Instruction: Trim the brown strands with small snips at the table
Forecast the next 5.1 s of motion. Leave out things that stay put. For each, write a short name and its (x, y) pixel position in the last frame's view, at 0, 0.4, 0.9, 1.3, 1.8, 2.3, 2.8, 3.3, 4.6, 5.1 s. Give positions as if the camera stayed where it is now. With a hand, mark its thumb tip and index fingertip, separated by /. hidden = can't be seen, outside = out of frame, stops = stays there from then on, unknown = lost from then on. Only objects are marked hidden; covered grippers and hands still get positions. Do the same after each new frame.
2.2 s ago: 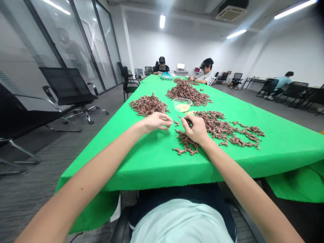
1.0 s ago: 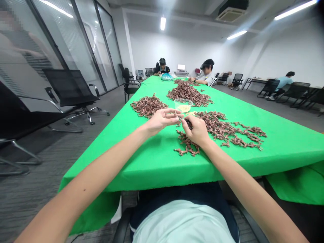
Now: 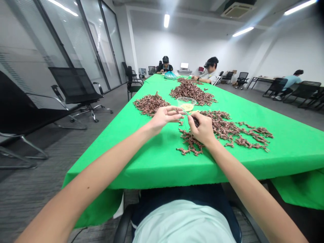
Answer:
small black-handled snips: (193, 119) (191, 121) (190, 121) (189, 122) (189, 122) (187, 123) (187, 124) (192, 124) stops
left hand: (184, 117)/(183, 111) (181, 118)/(181, 112) (181, 118)/(182, 113) (181, 119)/(182, 115) (181, 119)/(183, 116) (180, 119)/(181, 119) (179, 120)/(180, 121) (180, 123)/(182, 114) (180, 119)/(180, 115) (179, 119)/(181, 115)
right hand: (188, 118)/(189, 122) (187, 121)/(190, 120) (185, 124)/(190, 121) (183, 125)/(189, 122) (184, 124)/(190, 121) (184, 125)/(189, 122) (183, 125)/(190, 125) (183, 122)/(186, 127) (185, 124)/(190, 123) (185, 124)/(189, 122)

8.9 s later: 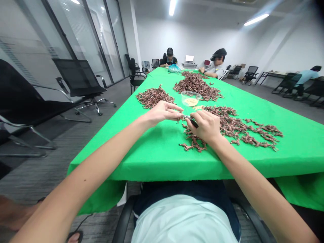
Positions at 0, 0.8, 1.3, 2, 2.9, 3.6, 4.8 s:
small black-handled snips: (192, 121) (195, 120) (198, 117) (196, 118) (198, 117) (196, 117) (195, 118)

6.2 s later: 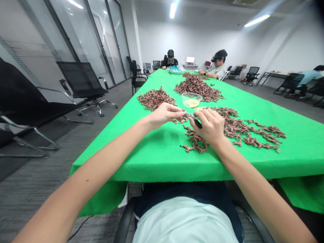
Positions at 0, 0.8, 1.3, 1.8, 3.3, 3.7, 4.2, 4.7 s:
knotted brown strand: (183, 118) (184, 117) (184, 116) (183, 115) (151, 101) hidden hidden hidden
left hand: (186, 115)/(187, 117) (185, 120)/(187, 116) (185, 123)/(187, 115) (182, 119)/(187, 112) (156, 103)/(155, 104) (161, 97)/(160, 94) (187, 120)/(187, 117) (190, 118)/(188, 117)
right hand: (190, 120)/(194, 118) (188, 119)/(192, 122) (189, 119)/(192, 123) (191, 117)/(193, 120) (186, 122)/(188, 124) (186, 121)/(188, 123) (188, 120)/(189, 120) (188, 121)/(188, 120)

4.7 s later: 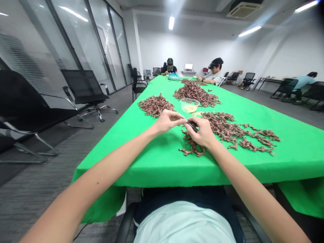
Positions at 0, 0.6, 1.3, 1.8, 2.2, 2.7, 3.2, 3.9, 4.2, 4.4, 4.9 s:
small black-handled snips: (192, 126) (185, 120) (187, 114) (191, 116) (195, 115) (195, 115) (196, 115) (196, 118) stops
knotted brown strand: hidden hidden hidden (187, 132) (187, 134) (187, 133) (183, 123) (182, 118) stops
left hand: (188, 123)/(186, 122) (184, 118)/(179, 119) (185, 121)/(181, 122) (191, 138)/(192, 137) (189, 136)/(192, 134) (192, 138)/(192, 137) (184, 116)/(186, 120) (183, 113)/(183, 116) (183, 112)/(184, 118) stops
right hand: (186, 126)/(186, 125) (183, 120)/(181, 124) (184, 114)/(189, 123) (193, 118)/(192, 124) (197, 117)/(195, 123) (198, 116)/(195, 122) (198, 116)/(195, 122) (191, 118)/(190, 121) (191, 119)/(190, 123) (190, 119)/(190, 122) (190, 120)/(190, 120)

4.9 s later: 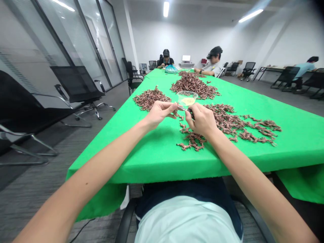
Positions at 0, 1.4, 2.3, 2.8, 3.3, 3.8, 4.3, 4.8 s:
small black-handled snips: (190, 113) (184, 122) (180, 123) (180, 123) (183, 125) (184, 122) (183, 123) (178, 121)
knotted brown strand: (179, 112) (169, 119) (167, 124) (168, 123) (169, 122) (168, 119) stops
left hand: (178, 105)/(180, 113) (168, 123)/(171, 118) (169, 125)/(173, 123) (169, 127)/(173, 123) (169, 131)/(172, 124) (169, 126)/(172, 120) stops
right hand: (186, 113)/(187, 113) (180, 122)/(181, 118) (176, 126)/(179, 118) (176, 127)/(180, 121) (174, 127)/(178, 130) (175, 124)/(178, 126) (174, 126)/(179, 130) (174, 124)/(180, 130)

